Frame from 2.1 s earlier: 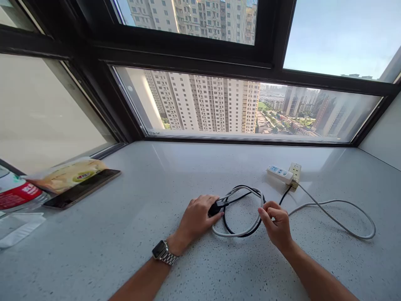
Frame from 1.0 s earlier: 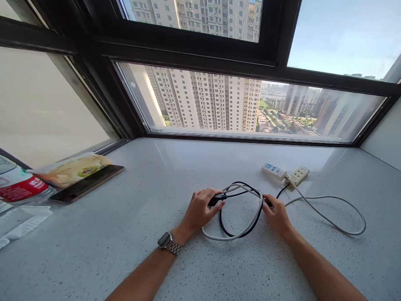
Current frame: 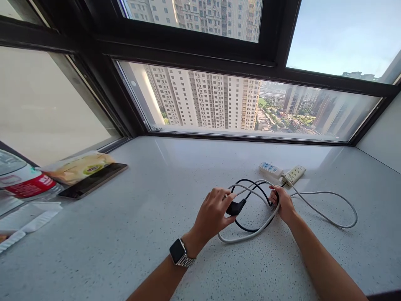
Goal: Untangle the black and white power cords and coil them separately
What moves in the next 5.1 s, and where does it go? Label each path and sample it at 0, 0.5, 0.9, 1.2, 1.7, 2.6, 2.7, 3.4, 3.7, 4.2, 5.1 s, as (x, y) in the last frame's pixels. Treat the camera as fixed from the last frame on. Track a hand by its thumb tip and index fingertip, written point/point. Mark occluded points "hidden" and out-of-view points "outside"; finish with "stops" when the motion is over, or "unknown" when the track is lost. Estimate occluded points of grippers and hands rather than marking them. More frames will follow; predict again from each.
black power cord with cream power strip: (257, 201) (257, 198) (263, 199) (262, 202) (261, 207) (248, 210) (244, 199) (237, 191) (251, 198) (252, 204) (257, 208)
white power cord with white power strip: (271, 202) (271, 200) (272, 204) (269, 207) (272, 208) (258, 220) (254, 216) (244, 206) (261, 212) (266, 219) (269, 221)
left hand: (234, 209)/(237, 197) (251, 219)/(249, 196) (241, 202)/(241, 192) (236, 201)/(239, 197) (231, 192)/(228, 184) (195, 173)/(194, 171) (184, 169)/(183, 164) (152, 162)/(156, 164) (173, 181)/(168, 184) (172, 190)/(172, 191) (178, 185)/(173, 194)
right hand: (273, 186)/(270, 189) (281, 182)/(273, 184) (290, 182)/(289, 189) (291, 184)/(286, 183) (288, 185)/(288, 192) (235, 229)/(233, 201) (251, 231)/(248, 197) (274, 192)/(276, 195) (316, 195)/(319, 199) (322, 196)/(323, 195) (310, 189)/(311, 188)

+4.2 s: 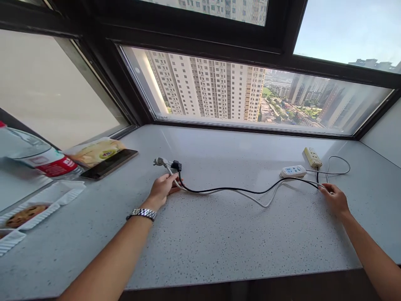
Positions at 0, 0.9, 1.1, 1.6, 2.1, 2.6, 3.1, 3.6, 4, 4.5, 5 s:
black power cord with cream power strip: (252, 191) (256, 194) (255, 196) (271, 199) (271, 200) (278, 205) (279, 208) (267, 192) (273, 195) (269, 213) (275, 240)
white power cord with white power strip: (264, 205) (267, 206) (268, 207) (274, 206) (263, 203) (256, 209) (260, 211) (260, 206) (261, 201) (265, 198) (265, 198)
left hand: (178, 176)/(178, 177) (184, 172)/(179, 179) (184, 171)/(180, 178) (199, 156)/(199, 158) (168, 158)/(173, 156) (161, 175)/(155, 176) (196, 185)/(195, 189) (209, 163)/(205, 169) (205, 166)/(203, 171) (185, 163)/(187, 164) (176, 216)/(168, 235)
right hand: (319, 186)/(320, 186) (307, 180)/(309, 179) (303, 182)/(301, 181) (318, 183)/(317, 189) (312, 188)/(312, 191) (321, 188)/(319, 193) (300, 187)/(300, 184) (251, 190)/(248, 193) (256, 201)/(245, 198) (243, 227)/(231, 228) (293, 178)/(292, 163)

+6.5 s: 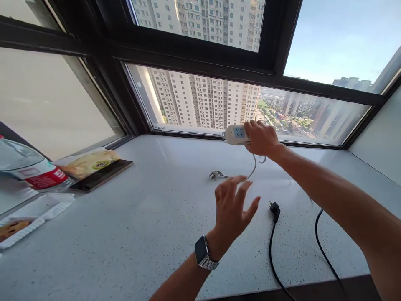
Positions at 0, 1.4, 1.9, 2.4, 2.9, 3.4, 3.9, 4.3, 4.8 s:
black power cord with cream power strip: (316, 234) (316, 234) (296, 211) (262, 209) (256, 193) (245, 192) (245, 189) (249, 191) (238, 196)
white power cord with white power strip: (244, 146) (194, 160) stops
left hand: (257, 198)/(252, 186) (227, 198)/(227, 184) (248, 188)/(257, 199) (204, 180)/(209, 179) (222, 183)/(218, 194) (218, 181)/(215, 193) (201, 175)/(206, 180) (218, 180)/(221, 192) (226, 186)/(227, 196)
right hand: (248, 142)/(246, 130) (295, 300)/(302, 291) (257, 222)/(265, 229) (279, 216)/(292, 213) (265, 178)/(265, 190) (234, 214)/(239, 208) (269, 198)/(279, 207) (276, 191)/(284, 200) (217, 213)/(222, 195)

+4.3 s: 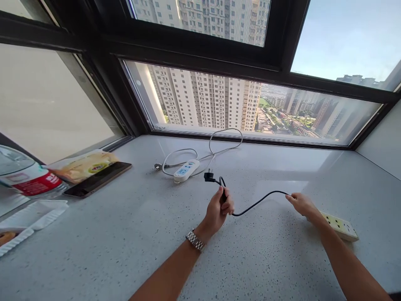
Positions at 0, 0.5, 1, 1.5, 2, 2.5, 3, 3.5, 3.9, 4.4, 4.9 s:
black power cord with cream power strip: (260, 201) (246, 211) (240, 211) (247, 205) (255, 203) (263, 202) (264, 202) (266, 202) (269, 202) (273, 198) (315, 182)
left hand: (222, 184)/(225, 197) (231, 191)/(232, 201) (218, 189)/(217, 189) (230, 201)/(230, 190) (246, 213)/(244, 197) (234, 209)/(237, 213) (229, 202)/(233, 203) (232, 201)/(230, 207) (232, 201)/(230, 207) (231, 199)/(228, 207) (221, 193)/(220, 197)
right hand: (283, 194)/(292, 204) (221, 221)/(227, 200) (236, 249)/(244, 259) (265, 205)/(269, 216) (251, 204)/(258, 192) (240, 219)/(238, 203) (244, 218)/(239, 209) (248, 220)/(241, 211) (253, 219)/(245, 212) (258, 214)/(250, 207) (304, 189)/(300, 185)

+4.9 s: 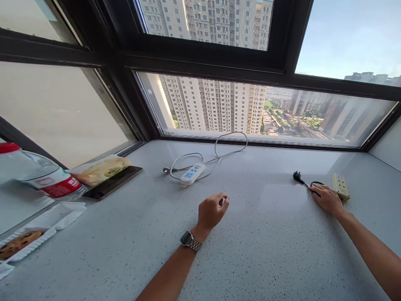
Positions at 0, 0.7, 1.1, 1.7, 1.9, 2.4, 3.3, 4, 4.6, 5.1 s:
black power cord with cream power strip: (325, 186) (365, 181) stops
white power cord with white power strip: (202, 166) (226, 171) (262, 196) (254, 165) (261, 178) (276, 191) (284, 178) (301, 168) (282, 178) (284, 195)
left hand: (226, 198)/(225, 201) (231, 186)/(222, 176) (268, 255)/(264, 219) (220, 190)/(219, 192) (246, 203)/(244, 207) (221, 192)/(222, 183) (198, 201)/(201, 189) (288, 153)/(268, 171) (221, 125)/(214, 149) (234, 170)/(235, 182)
right hand: (313, 193)/(308, 189) (281, 195)/(272, 202) (289, 192)/(287, 200) unknown

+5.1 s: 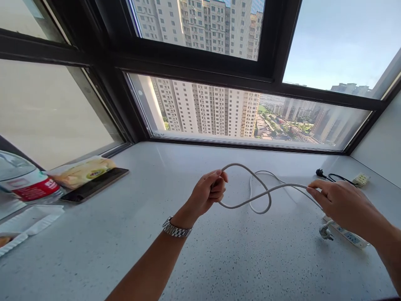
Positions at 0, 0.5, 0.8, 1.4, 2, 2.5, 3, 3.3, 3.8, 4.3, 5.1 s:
white power cord with white power strip: (268, 192) (249, 195) (248, 202) (249, 207) (250, 214) (259, 219) (258, 219) (259, 221) (261, 223) (267, 220) (256, 205)
left hand: (223, 170)/(224, 182) (195, 177)/(192, 190) (195, 183)/(195, 192) (201, 187)/(203, 198) (209, 195)/(206, 204) (207, 191)/(204, 197) (179, 186)/(181, 184) (167, 187)/(170, 185) (211, 198)/(210, 193) (197, 214)/(214, 191) (242, 217)/(250, 212)
right hand: (305, 190)/(308, 196) (261, 242)/(263, 243) (292, 228)/(295, 238) (291, 210)/(291, 212) (241, 205)/(240, 208) (254, 214)/(253, 215) (253, 219)/(255, 220) (259, 214)/(261, 216) (256, 214)/(252, 204) (277, 197)/(273, 190) (254, 218)/(247, 221)

